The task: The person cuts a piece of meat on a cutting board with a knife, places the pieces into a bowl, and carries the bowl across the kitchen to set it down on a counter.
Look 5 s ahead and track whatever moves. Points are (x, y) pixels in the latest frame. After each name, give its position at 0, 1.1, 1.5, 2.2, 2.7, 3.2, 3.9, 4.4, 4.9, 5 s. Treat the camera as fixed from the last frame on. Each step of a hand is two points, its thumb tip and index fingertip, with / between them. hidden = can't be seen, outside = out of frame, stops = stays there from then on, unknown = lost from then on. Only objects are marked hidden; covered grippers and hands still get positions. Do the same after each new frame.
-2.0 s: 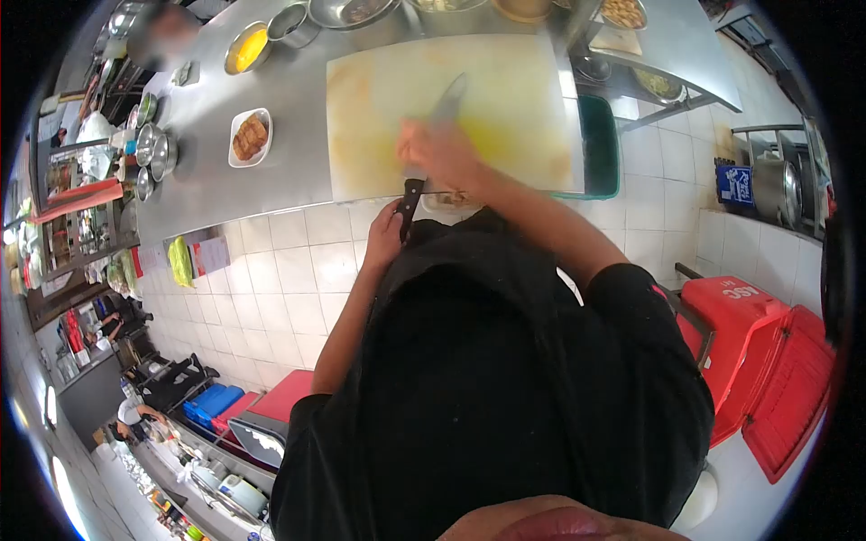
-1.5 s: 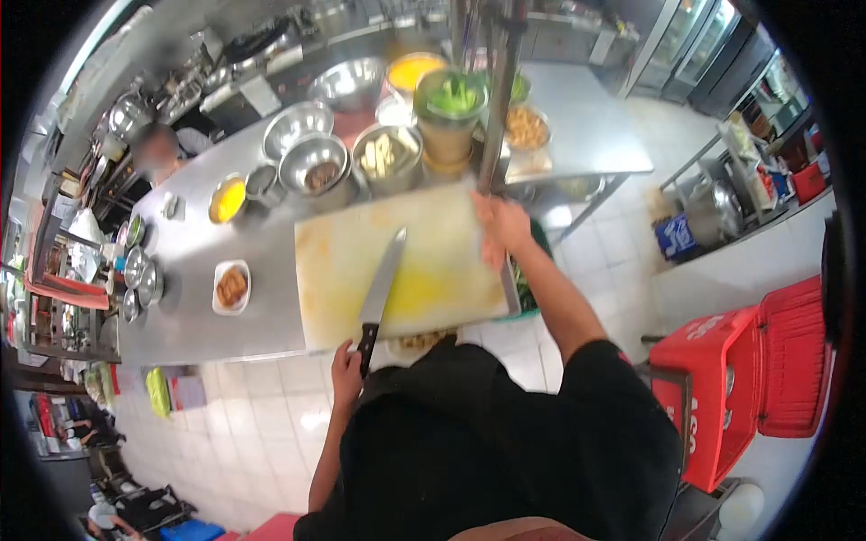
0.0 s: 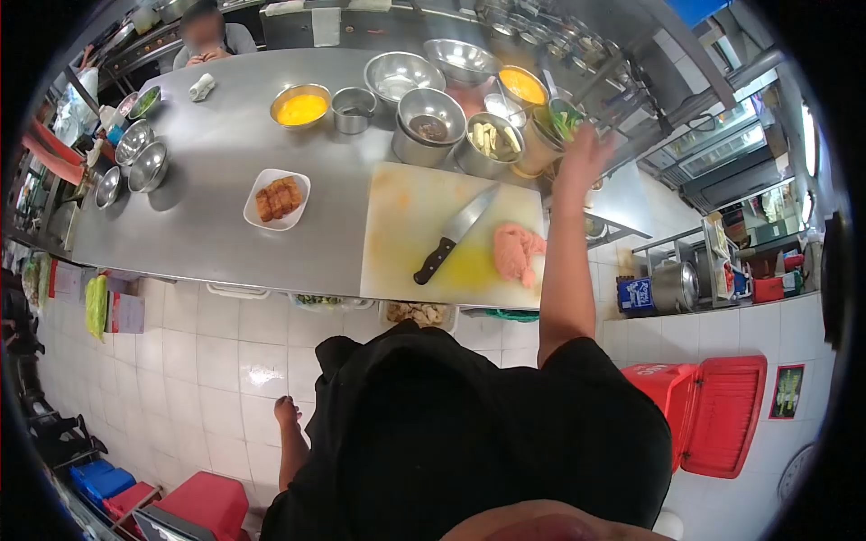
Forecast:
left hand: (290, 396)/(289, 393) (239, 387)/(237, 385) (224, 364)/(222, 361) (221, 361)/(220, 358) (223, 354)/(222, 351) (225, 352)/(225, 349) (226, 358)/(226, 355) (223, 370)/(220, 365) (224, 380)/(222, 376) (223, 373)/(221, 369)
right hand: (571, 127)/(604, 126) (506, 20)/(486, 15) (537, 7)/(522, 5) (549, 33)/(549, 34) (535, 20)/(536, 25) (542, 25)/(543, 30) (539, 26)/(547, 32) (486, 1)/(478, 4) (305, 187)/(306, 184) (289, 145)/(296, 127)

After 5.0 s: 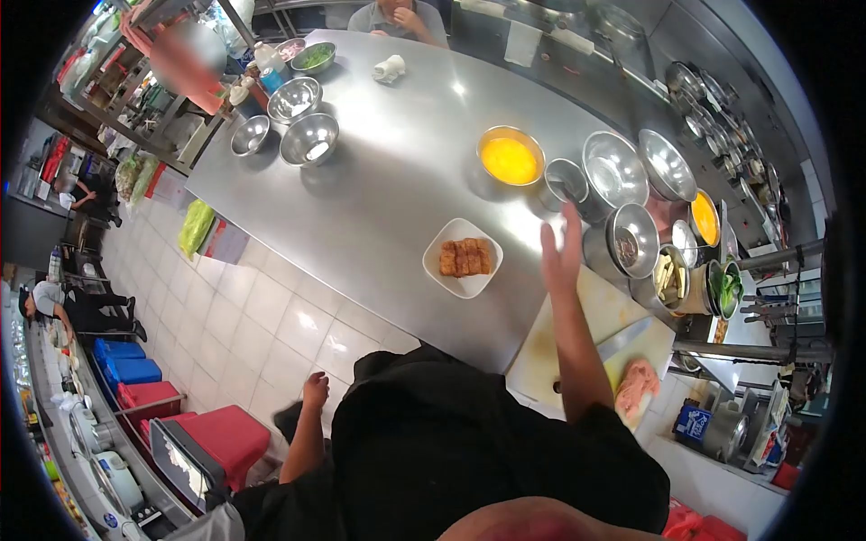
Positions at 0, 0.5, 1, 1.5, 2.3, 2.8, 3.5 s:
white square bowl of fried meat: (463, 258) (463, 258) (463, 258) (464, 258) (238, 246) (150, 243) (132, 263)
left hand: (327, 376)/(325, 369) (321, 350)/(318, 342) (332, 428)/(331, 426) (287, 395)/(287, 390) (262, 408)/(263, 406) (239, 412)/(241, 411) (156, 373)/(158, 374)
right hand: (518, 241)/(529, 219) (423, 162)/(440, 122) (496, 297)/(503, 291) (470, 287)/(472, 277) (250, 262)/(249, 249) (156, 245)/(155, 240) (133, 266)/(134, 261)

